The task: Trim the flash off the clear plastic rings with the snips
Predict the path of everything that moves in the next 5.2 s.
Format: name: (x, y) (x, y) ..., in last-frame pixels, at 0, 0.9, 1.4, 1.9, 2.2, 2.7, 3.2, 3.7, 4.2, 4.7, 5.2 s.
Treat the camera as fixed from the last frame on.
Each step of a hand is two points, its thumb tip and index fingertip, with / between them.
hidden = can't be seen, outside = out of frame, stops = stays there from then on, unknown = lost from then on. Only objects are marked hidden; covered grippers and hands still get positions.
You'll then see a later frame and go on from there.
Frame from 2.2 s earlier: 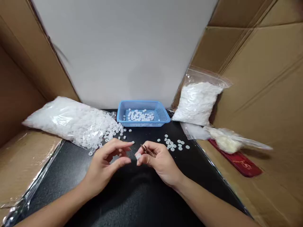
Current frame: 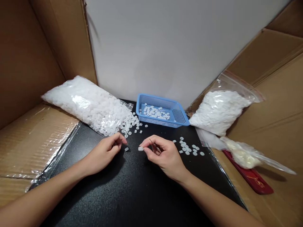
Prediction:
small metal thread snips: (155, 148) (184, 152) (147, 154) (171, 112) (160, 134) (154, 146) (151, 151) (158, 148) (152, 168) (130, 139) (128, 143)
clear plastic ring: (126, 149) (132, 157) (134, 157) hidden hidden hidden hidden hidden hidden hidden hidden
clear plastic ring: (150, 140) (150, 140) (150, 140) (150, 140) (150, 140) (144, 146) (139, 152) (144, 149) hidden hidden hidden
clear plastic ring: hidden hidden hidden hidden (127, 149) (128, 154) (131, 153) (133, 152) hidden hidden hidden
left hand: (121, 146)/(126, 147) (138, 164)/(137, 146) (135, 158)/(135, 129) (127, 148)/(130, 144) (127, 153)/(131, 149) (131, 158)/(130, 156) (136, 159)/(133, 154) (137, 159)/(135, 152) (142, 166)/(139, 167) (113, 125)/(108, 125) (114, 129)/(114, 127)
right hand: (144, 148)/(141, 149) (177, 149)/(173, 147) (127, 161)/(135, 159) (161, 111)/(164, 115) (151, 132)/(153, 135) (143, 148)/(142, 145) (136, 156)/(141, 152) (141, 152)/(146, 151) (140, 165)/(135, 168) (131, 138)/(122, 139) (124, 144)/(119, 145)

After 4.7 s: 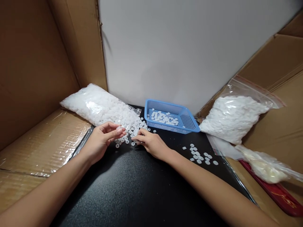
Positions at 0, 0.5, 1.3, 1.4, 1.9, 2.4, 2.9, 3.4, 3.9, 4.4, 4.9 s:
small metal thread snips: (140, 143) (138, 147) (158, 152) (157, 155) (155, 149) (154, 157) (156, 159) (156, 157) stops
stack of clear plastic rings: hidden hidden (140, 151) (140, 149) (141, 153) (140, 157) (142, 159) (144, 159) (144, 162) (144, 163) (145, 166)
left hand: (125, 129)/(119, 128) (125, 133)/(125, 130) (145, 153)/(136, 151) (144, 150)/(138, 150) (141, 145)/(149, 155) (142, 149)/(143, 158) (143, 151)/(149, 159) (148, 159)/(148, 160) (146, 155)/(151, 165) (147, 157)/(151, 165) (148, 161)/(148, 168)
right hand: (140, 142)/(132, 142) (134, 148)/(129, 148) (138, 156)/(145, 150) (138, 155)/(143, 148) (139, 161)/(143, 149) (136, 166)/(139, 152) (139, 167)/(141, 154) (139, 168)/(142, 155) (140, 172)/(142, 157) (140, 173)/(143, 157) (141, 177)/(142, 160)

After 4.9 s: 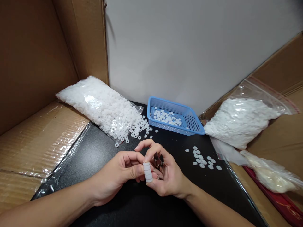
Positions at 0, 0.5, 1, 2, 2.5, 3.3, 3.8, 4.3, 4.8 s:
small metal thread snips: (159, 161) (160, 164) (161, 156) (153, 155) (148, 155) (148, 158) hidden hidden hidden
stack of clear plastic rings: (148, 172) (149, 171) (149, 171) (139, 153) (140, 156) (141, 159) (140, 160) (141, 161) (142, 163)
left hand: (153, 167)/(151, 174) (144, 159)/(154, 172) (148, 166)/(149, 168) (143, 162)/(140, 143) (145, 165)/(140, 147) (147, 168)/(143, 151) (147, 170)/(144, 153) (148, 171)/(145, 154) (147, 173)/(147, 157)
right hand: (143, 184)/(145, 164) (146, 187)/(145, 165) (153, 182)/(146, 153) (156, 159)/(154, 138) (154, 160)/(145, 140) (157, 163)/(143, 149) (157, 163)/(142, 149) (161, 163)/(146, 151) (161, 166)/(144, 152)

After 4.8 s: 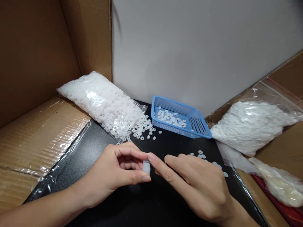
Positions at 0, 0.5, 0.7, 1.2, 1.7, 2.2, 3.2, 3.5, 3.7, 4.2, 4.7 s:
small metal thread snips: hidden (166, 168) (164, 171) (163, 171) (162, 172) (162, 173) (159, 172) (157, 172) (156, 170) (176, 160) (168, 170)
stack of clear plastic rings: (146, 168) (147, 166) (147, 167) (149, 171) (150, 172) (150, 173) (149, 174) (148, 172) (146, 171) (149, 166) (148, 167)
left hand: (152, 179)/(152, 161) (150, 178)/(154, 159) (150, 178)/(155, 159) (150, 182)/(156, 164) (152, 184)/(156, 164) (152, 187)/(157, 164) (150, 179)/(159, 167) (148, 173)/(159, 165) (145, 173)/(159, 166) (154, 180)/(155, 151) (151, 181)/(152, 160)
right hand: (168, 172)/(149, 155) (173, 176)/(158, 159) (171, 177)/(154, 162) (169, 178)/(152, 163) (167, 180)/(154, 165) (167, 183)/(155, 167) (164, 179)/(154, 165) (163, 176)/(155, 165) (161, 177)/(154, 167) (177, 165)/(170, 153) (173, 174)/(164, 162)

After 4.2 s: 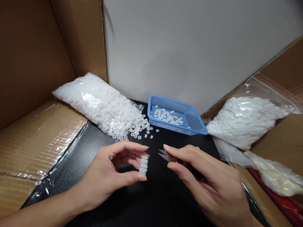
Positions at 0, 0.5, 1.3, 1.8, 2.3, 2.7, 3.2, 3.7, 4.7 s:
small metal thread snips: (169, 158) (161, 167) (155, 169) (157, 166) (155, 168) (152, 169) (150, 168) (150, 168) hidden
left hand: (149, 178)/(149, 150) (145, 179)/(146, 159) (147, 181)/(146, 159) (148, 182)/(148, 160) (146, 178)/(147, 157) (146, 181)/(145, 159) (148, 182)/(146, 159) (148, 182)/(146, 162) (146, 176)/(145, 155)
right hand: (171, 163)/(163, 151) (166, 171)/(157, 160) (159, 173)/(150, 163) (164, 171)/(152, 160) (162, 173)/(150, 160) (157, 172)/(148, 162) (161, 172)/(150, 163) (162, 179)/(147, 164) (177, 158)/(163, 142)

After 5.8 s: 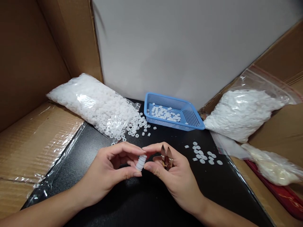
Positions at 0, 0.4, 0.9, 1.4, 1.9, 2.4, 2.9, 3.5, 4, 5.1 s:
small metal thread snips: (167, 158) (168, 156) (166, 157) (161, 156) (159, 151) (158, 150) (161, 151) (206, 141) (234, 148) (156, 135)
stack of clear plastic rings: (141, 162) (143, 163) (143, 166) (141, 165) (141, 165) (142, 168) (142, 163) (133, 143) hidden hidden
left hand: (145, 173)/(146, 155) (145, 172)/(146, 156) (146, 177)/(147, 158) (145, 175)/(149, 158) (143, 172)/(150, 161) (146, 179)/(149, 163) (143, 170)/(145, 155) (140, 143)/(137, 142) (170, 99)/(169, 95) (136, 138)/(135, 133)
right hand: (144, 161)/(141, 154) (142, 162)/(143, 156) (141, 163)/(143, 159) (140, 162)/(143, 153) (141, 159)/(146, 152) (141, 168)/(149, 158) (141, 155)/(145, 157) (196, 135)/(195, 142) (230, 140)/(223, 152) (147, 136)/(148, 129)

